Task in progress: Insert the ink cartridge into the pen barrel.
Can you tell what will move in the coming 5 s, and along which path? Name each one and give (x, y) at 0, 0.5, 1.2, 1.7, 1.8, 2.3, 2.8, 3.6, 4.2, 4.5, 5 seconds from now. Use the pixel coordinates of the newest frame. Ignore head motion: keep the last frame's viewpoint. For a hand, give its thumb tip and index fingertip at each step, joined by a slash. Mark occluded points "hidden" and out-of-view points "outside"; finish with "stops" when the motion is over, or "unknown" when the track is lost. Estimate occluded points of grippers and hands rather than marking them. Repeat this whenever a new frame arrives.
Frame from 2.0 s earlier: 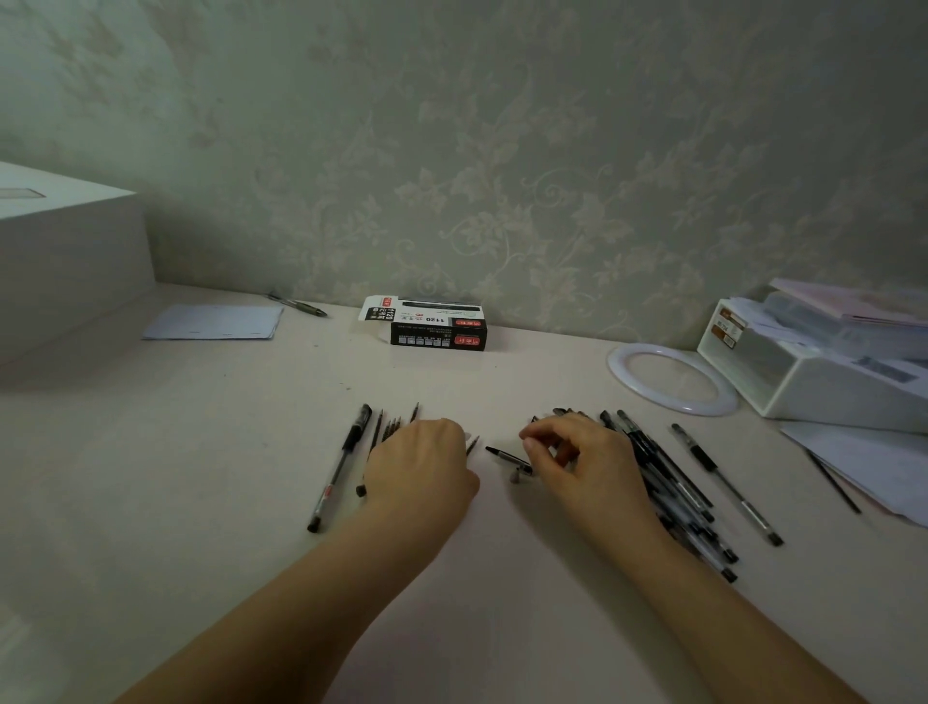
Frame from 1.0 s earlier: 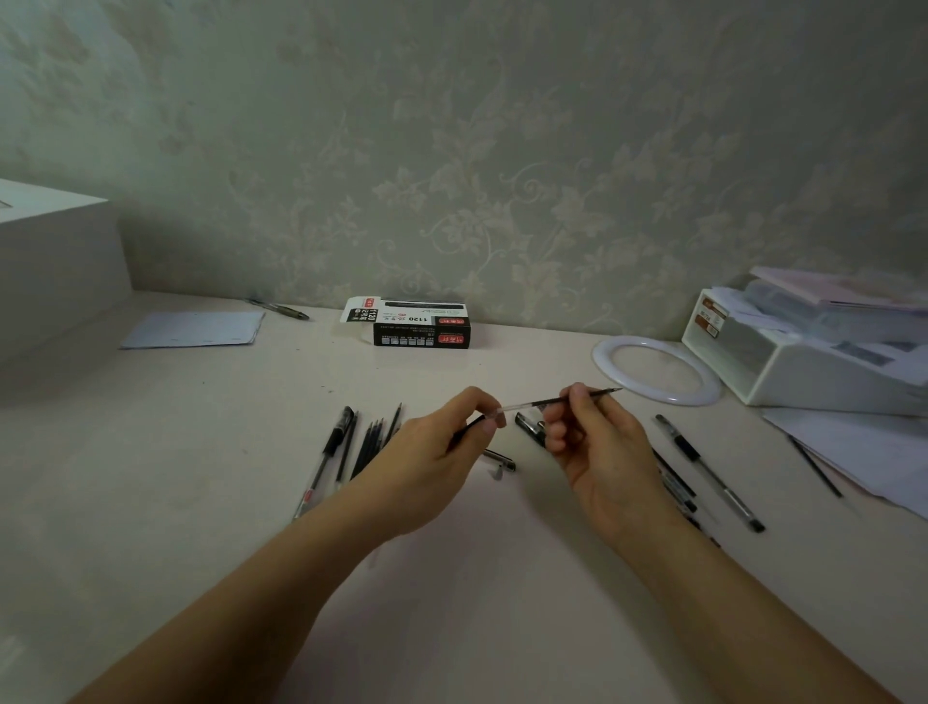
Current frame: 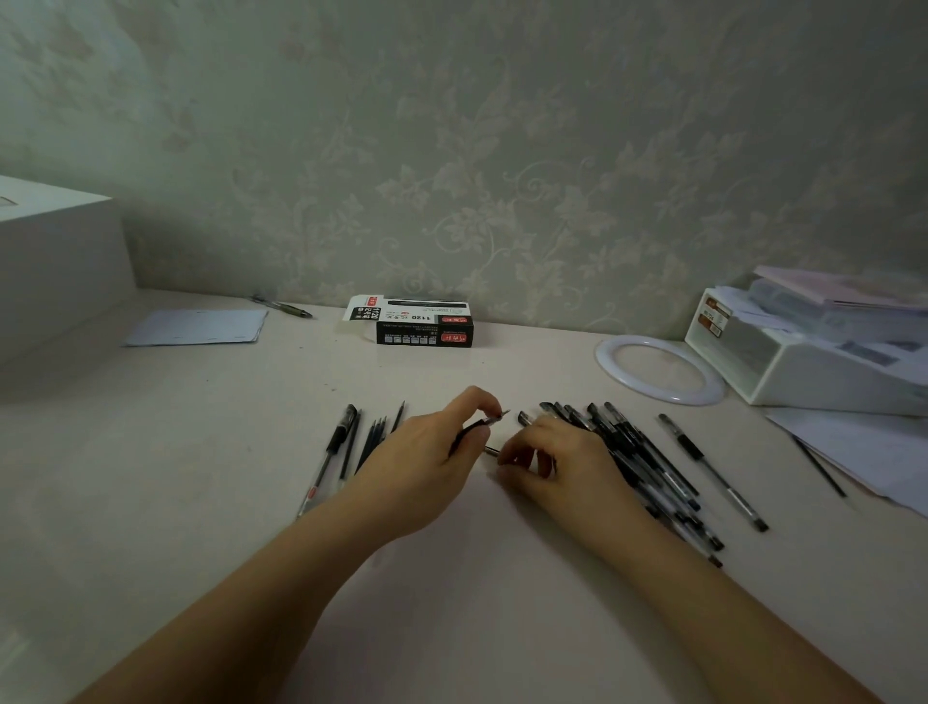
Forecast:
clear pen barrel with black grip: (464, 434) (467, 449) (469, 444) (475, 447) (474, 445) (474, 439) (445, 434) (458, 441) (460, 438) (381, 390) (336, 431)
black ink cartridge: (500, 415) (501, 437) hidden hidden hidden hidden hidden hidden hidden hidden hidden
silver pen tip cone: (508, 453) (516, 434) (502, 446) (510, 448) (510, 445) (492, 440) (475, 435) hidden hidden hidden hidden
clear pen cap with black clip: (494, 453) (494, 453) (494, 453) (494, 453) (494, 453) (494, 453) (494, 451) (498, 443) (492, 439) (404, 379) hidden
left hand: (485, 424)/(502, 419) (495, 440)/(510, 440) (489, 440)/(499, 445) (499, 447)/(507, 445) (498, 443)/(503, 441) (497, 439)/(505, 439) (457, 425)/(464, 423) (479, 437)/(477, 436) (481, 429)/(480, 431) (380, 378)/(369, 382) (328, 414)/(314, 425)
right hand: (500, 467)/(498, 464) (521, 422)/(519, 421) (506, 441)/(504, 444) (509, 427)/(510, 464) (512, 422)/(508, 458) (509, 429)/(512, 458) (502, 457)/(502, 454) (506, 445)/(494, 437) (503, 440)/(491, 432) (541, 419)/(543, 419) (544, 439)/(559, 445)

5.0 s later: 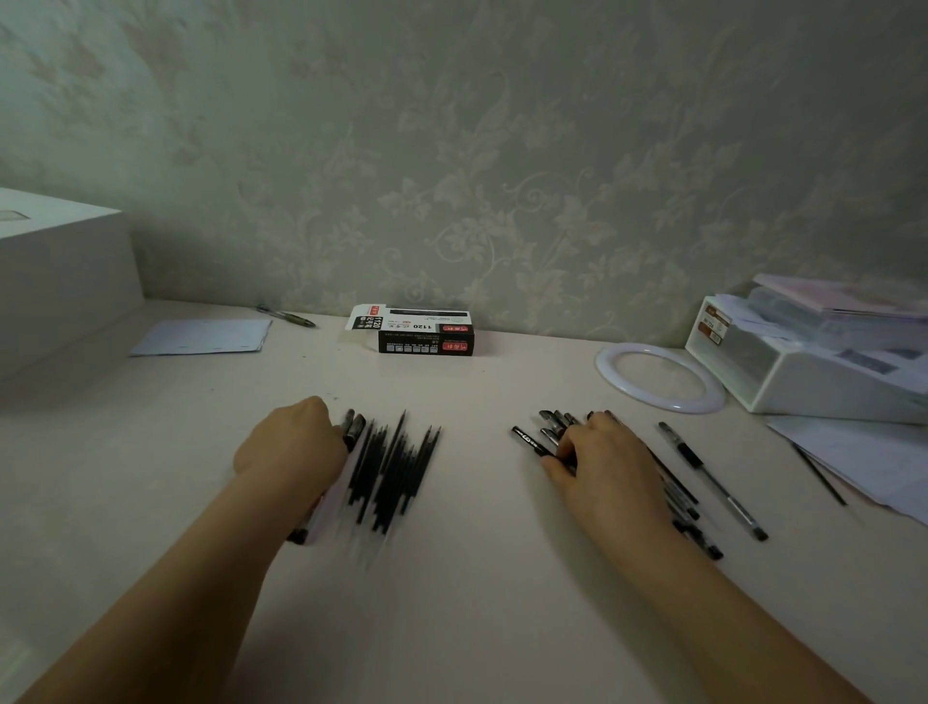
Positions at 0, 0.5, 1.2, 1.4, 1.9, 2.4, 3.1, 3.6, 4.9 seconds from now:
clear pen barrel with black grip: (338, 440) (323, 470) stops
clear pen barrel with black grip: (542, 450) (511, 432) (466, 453) (459, 445) (457, 438) (476, 449) (479, 443) (479, 441) (486, 440)
clear pen cap with black clip: (526, 438) (549, 385) (497, 447) (502, 435) (500, 461) (503, 486) stops
silver pen tip cone: hidden hidden hidden (481, 438) (481, 431) hidden hidden hidden (516, 466)
left hand: (330, 423)/(316, 433) (486, 409)/(460, 420) (496, 451)/(464, 470) (505, 442)/(435, 468) (464, 434)/(450, 435) (491, 446)/(490, 445) (488, 439)/(490, 443) (488, 439)/(490, 444) (500, 441)/(516, 410)
right hand: (544, 448)/(558, 453) (523, 414)/(513, 433) (502, 438)/(502, 448) (509, 430)/(510, 440) (508, 467)/(507, 468) (500, 440)/(502, 459) (502, 445)/(502, 439) (502, 433)/(504, 424) (506, 426)/(494, 427)

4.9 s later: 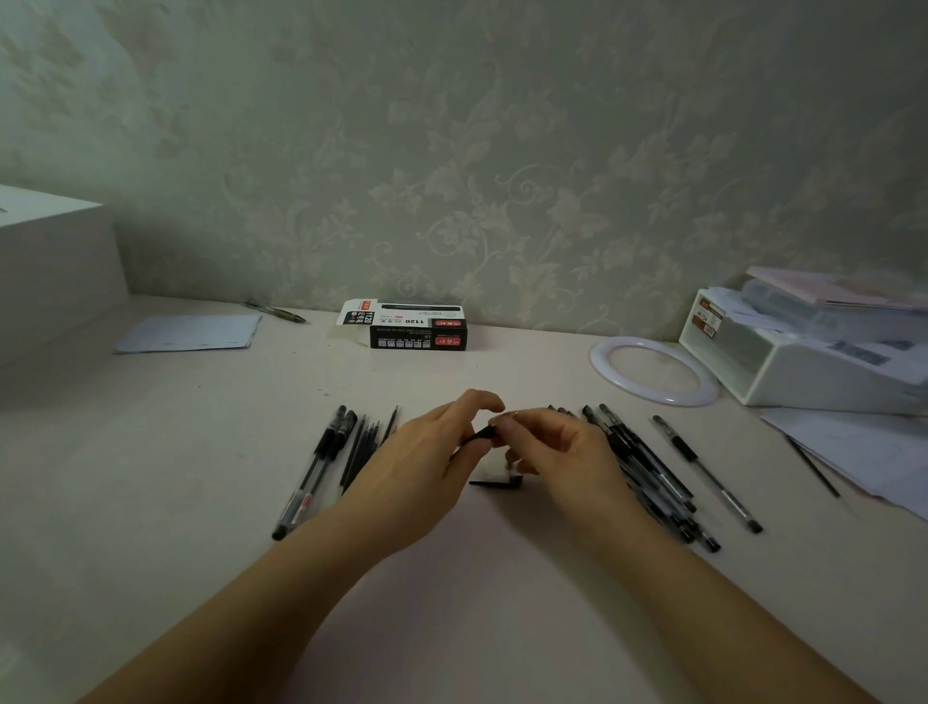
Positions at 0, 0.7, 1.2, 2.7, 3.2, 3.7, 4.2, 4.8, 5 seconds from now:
clear pen barrel with black grip: (478, 435) (397, 418) (420, 443) (459, 435) (459, 436) (455, 445) (459, 449) (464, 448) (467, 451)
silver pen tip cone: (509, 462) (509, 462) (509, 462) (509, 462) (509, 462) (504, 446) (500, 431) (504, 441) (505, 445)
black ink cartridge: hidden hidden (435, 446) (553, 403) (511, 409) (494, 424) hidden hidden hidden
left hand: (492, 436)/(509, 404) (407, 419)/(392, 417) (446, 453)/(417, 450) (485, 421)/(493, 422) (489, 424)/(494, 426) (483, 430)/(486, 434) (491, 437)/(494, 439) (496, 447)/(497, 444) (498, 451)/(501, 446)
right hand: (499, 421)/(487, 422) (647, 387)/(642, 393) (630, 417)/(634, 412) (567, 391)/(550, 400) (491, 425)/(482, 432) (517, 453)/(512, 457) (509, 428)/(503, 425) (498, 432)/(497, 448) (508, 421)/(508, 463)

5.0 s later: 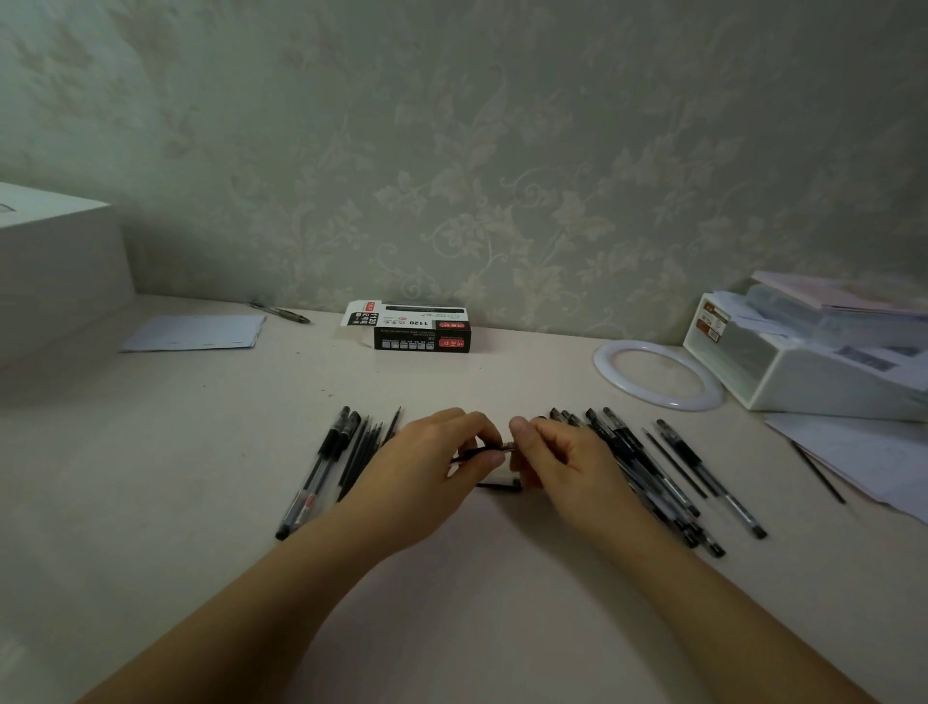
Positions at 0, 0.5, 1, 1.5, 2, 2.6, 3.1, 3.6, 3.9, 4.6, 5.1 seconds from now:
clear pen barrel with black grip: (471, 453) (469, 448) (450, 435) (455, 448) (461, 450) (466, 447) (346, 386) (333, 432) hidden hidden hidden
clear pen cap with black clip: (499, 486) (499, 486) (499, 486) (502, 449) (505, 450) (504, 447) (360, 370) hidden hidden hidden hidden
silver pen tip cone: (509, 447) (497, 437) (486, 427) (483, 448) hidden hidden hidden hidden hidden hidden hidden
clear pen barrel with black grip: hidden hidden hidden hidden hidden hidden hidden (555, 451) (540, 432) (476, 453) (435, 415)
clear pen cap with black clip: hidden hidden hidden hidden hidden hidden hidden (538, 437) (523, 411) stops
left hand: (502, 453)/(505, 448) (500, 442)/(506, 443) (472, 427)/(478, 424) (469, 443)/(479, 440) (483, 446)/(493, 441) (485, 439)/(489, 442) (344, 380)/(333, 388) (317, 414)/(304, 428) (389, 379)/(377, 385) (500, 446)/(488, 456) (482, 410)/(419, 437)
right hand: (512, 423)/(512, 465) (503, 433)/(501, 454) (488, 459)/(499, 460) (508, 454)/(501, 444) (502, 457)/(495, 447) (498, 455)/(490, 442) (543, 429)/(550, 426) (548, 446)/(563, 454) (538, 426)/(546, 440) (504, 428)/(498, 443) (529, 404)/(529, 418)

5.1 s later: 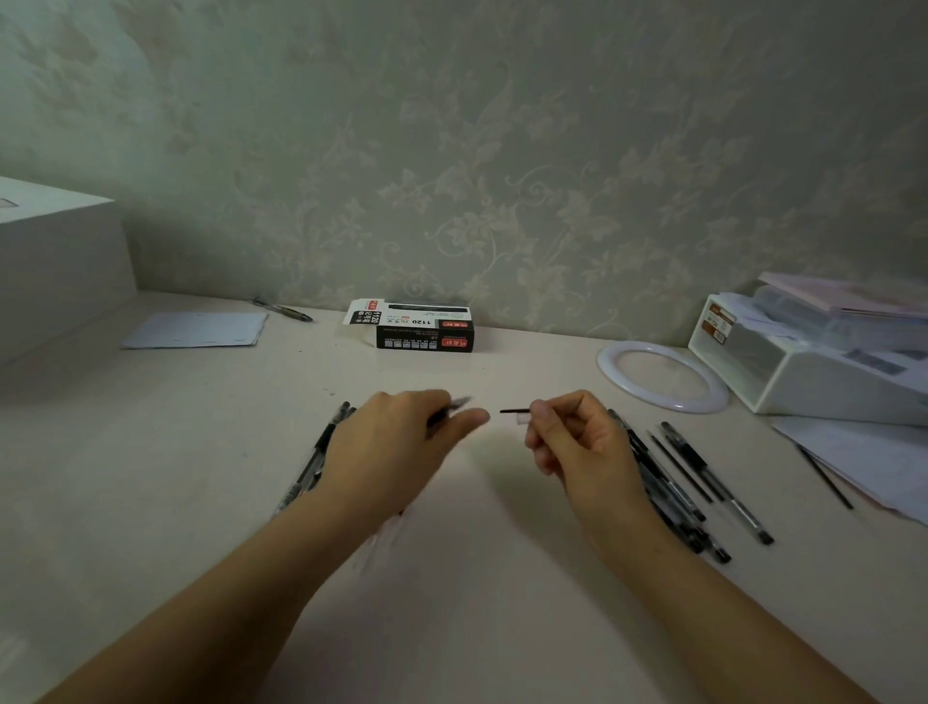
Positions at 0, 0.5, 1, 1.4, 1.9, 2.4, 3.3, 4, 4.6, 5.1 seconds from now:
clear pen barrel with black grip: (438, 415) (456, 443) (487, 447) (488, 443) (486, 443) (484, 443) (466, 434) (486, 440) (461, 440) (423, 420)
clear pen cap with black clip: (522, 414) (495, 465) (506, 468) stops
silver pen tip cone: (461, 402) (482, 436) hidden hidden hidden (504, 440) (486, 483) (497, 481) stops
black ink cartridge: hidden hidden hidden hidden hidden hidden (486, 424) (515, 425) (641, 423) hidden
left hand: (486, 411)/(422, 437) (473, 437)/(462, 437) (492, 437)/(489, 451) (494, 436)/(493, 447) (495, 437)/(495, 447) (501, 437)/(503, 428) (466, 422)/(489, 414) (490, 440)/(512, 415) (465, 430)/(480, 418) (432, 413)/(431, 399)
right hand: (533, 405)/(533, 420) (510, 463)/(510, 463) (500, 444)/(498, 447) (500, 441)/(499, 442) (499, 432)/(498, 423) (511, 425)/(502, 438) (485, 477)/(490, 472) (535, 412)/(514, 416) (649, 431)/(643, 433) (630, 413)/(625, 410)

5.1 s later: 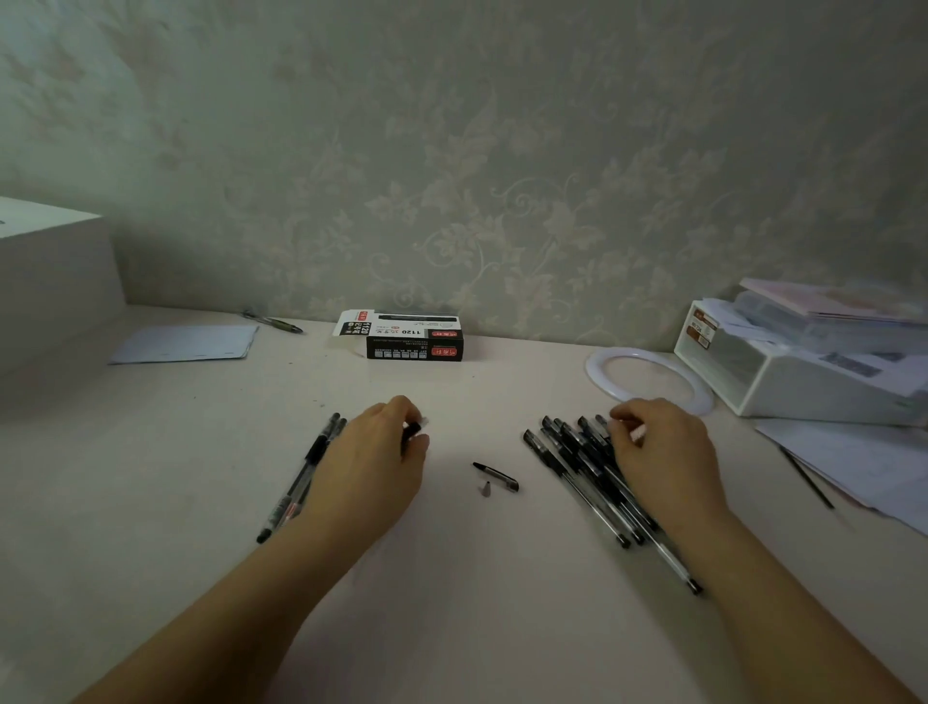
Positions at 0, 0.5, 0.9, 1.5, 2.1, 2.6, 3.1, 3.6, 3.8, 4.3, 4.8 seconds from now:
clear pen barrel with black grip: (412, 430) (408, 455) (414, 459) (464, 437) (466, 455) (454, 460) (444, 460) (445, 453) (447, 461) stops
silver pen tip cone: (486, 489) (486, 489) (486, 489) (486, 489) (486, 489) (486, 489) (486, 489) (488, 477) (488, 472) (490, 459) (499, 446)
black ink cartridge: hidden (423, 460) (426, 463) (500, 436) (532, 437) (530, 437) (516, 434) (470, 440) (473, 450) (477, 453) (481, 456)
left hand: (420, 423)/(419, 409) (426, 461)/(403, 463) (413, 451)/(398, 468) (486, 448)/(471, 449) (478, 454)/(472, 446) (483, 451)/(479, 456) (473, 452)/(472, 454) (468, 454)/(474, 437) (467, 457)/(475, 449) (474, 466)/(481, 458) (475, 465)/(481, 457)
right hand: (615, 419)/(610, 416) (532, 442)/(524, 439) (525, 444)/(515, 442) (485, 446)/(470, 448) (566, 420)/(544, 424) (550, 418)/(529, 422) (532, 423)/(528, 427) (478, 480)/(492, 465) (483, 484)/(487, 484) (497, 454)/(493, 448) (500, 450)/(500, 441)

